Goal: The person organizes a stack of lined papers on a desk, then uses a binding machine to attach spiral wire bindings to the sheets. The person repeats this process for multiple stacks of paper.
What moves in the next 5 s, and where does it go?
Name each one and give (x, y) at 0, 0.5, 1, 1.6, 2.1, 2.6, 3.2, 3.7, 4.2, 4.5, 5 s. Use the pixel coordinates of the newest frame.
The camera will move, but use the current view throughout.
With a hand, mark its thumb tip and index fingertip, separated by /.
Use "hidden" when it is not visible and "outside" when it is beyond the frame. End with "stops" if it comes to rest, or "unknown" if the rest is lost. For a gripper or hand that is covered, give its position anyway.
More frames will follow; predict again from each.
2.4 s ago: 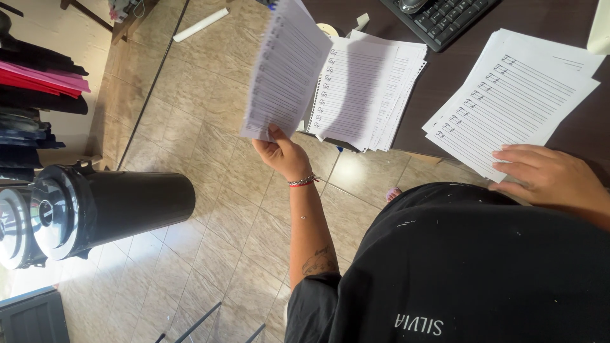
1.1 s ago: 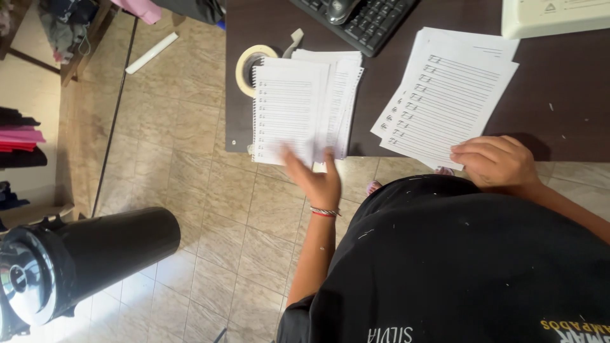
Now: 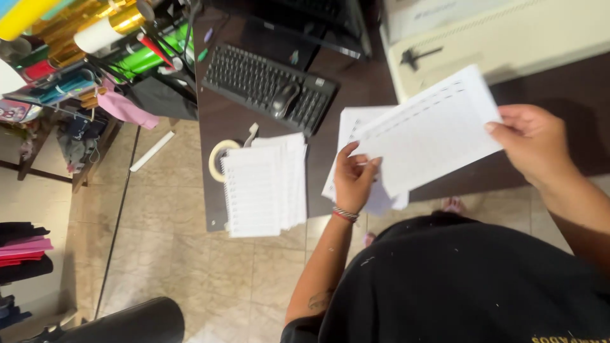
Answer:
lined practice sheet with 'Tt' lettering: (429, 131) (499, 57) (479, 52) (480, 54) (480, 56) (480, 53) (480, 51) (476, 47) (475, 45) (474, 43) (473, 39)
left hand: (379, 162)/(362, 151) (493, 109)/(473, 76) (484, 103)/(457, 68) (476, 101)/(454, 68) (471, 103)/(454, 70) (475, 98)/(456, 68) (473, 100)/(454, 66) (475, 92)/(448, 60) (477, 87)/(447, 56) (477, 83)/(444, 54) (477, 79)/(444, 50)
right hand: (485, 130)/(487, 114) (550, 68)/(576, 41) (516, 75)/(523, 53) (519, 71)/(526, 51) (519, 74)/(525, 56) (519, 69)/(527, 50) (519, 66)/(526, 47) (515, 63)/(520, 45) (512, 57)/(519, 40) (508, 56)/(518, 38) (508, 52)/(516, 33)

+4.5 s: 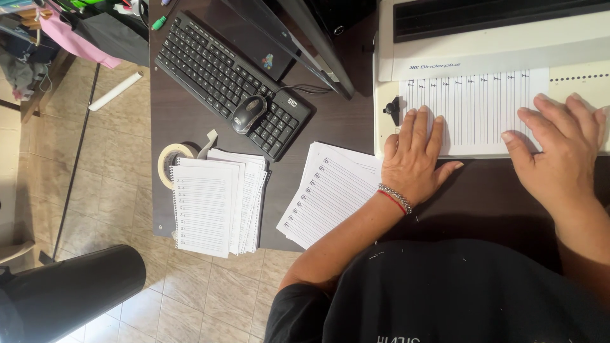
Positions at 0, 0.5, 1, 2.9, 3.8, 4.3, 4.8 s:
lined practice sheet with 'Tt' lettering: (474, 111) (473, 105) (473, 103) (476, 99) (485, 97) (454, 142) (226, 188)
left hand: (462, 164)/(437, 119) (463, 159)/(438, 114) (464, 158)/(438, 110) (462, 162)/(439, 110) (466, 142)/(442, 97) (429, 160)/(440, 158) (219, 222)/(205, 209)

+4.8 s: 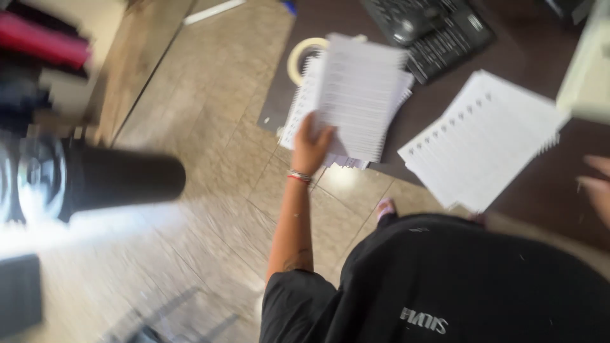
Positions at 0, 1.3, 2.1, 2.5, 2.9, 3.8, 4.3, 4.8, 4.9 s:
lined practice sheet with 'Tt' lettering: (357, 98) (335, 101) stops
lined practice sheet with 'Uu' lettering: (477, 148) (462, 165) (451, 163) (447, 165) (445, 165) (452, 170) (463, 167) (455, 147) (450, 142)
left hand: (338, 130)/(325, 114) (424, 184)/(443, 178) (414, 187)/(431, 181) (411, 184)/(432, 181) (412, 185)/(431, 181) (410, 186)/(432, 180) (405, 179)/(431, 176) (407, 176)/(427, 170) (398, 174)/(416, 164)
right hand: (574, 175)/(569, 155) (432, 201)/(429, 196) (422, 201)/(417, 198) (442, 220)/(448, 228) (436, 225)/(440, 230) (439, 210)/(456, 184) (444, 211)/(466, 185) (429, 197)/(447, 166) (424, 195)/(439, 162)

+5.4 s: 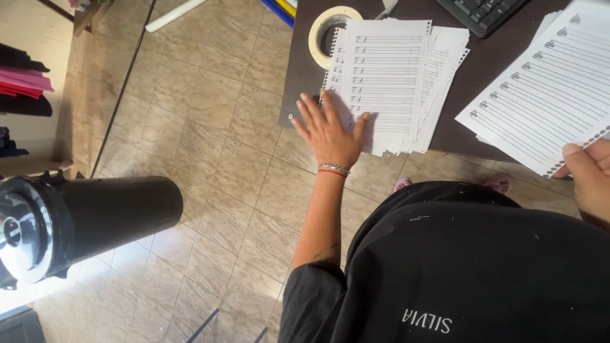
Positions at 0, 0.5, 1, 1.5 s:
lined practice sheets with 'Ss' lettering: (349, 91) (365, 90) (361, 80) hidden
lined practice sheet with 'Tt' lettering: (386, 84) (388, 81) (398, 55) hidden
lined practice sheet with 'Uu' lettering: (548, 95) (535, 102) (425, 83) (379, 84)
left hand: (371, 116)/(326, 90) (376, 120)/(335, 92) (370, 129)/(373, 90) (356, 110)/(348, 87)
right hand: (567, 144)/(557, 167) (551, 150)/(552, 170) (402, 120)/(387, 84) (463, 156)/(460, 135)

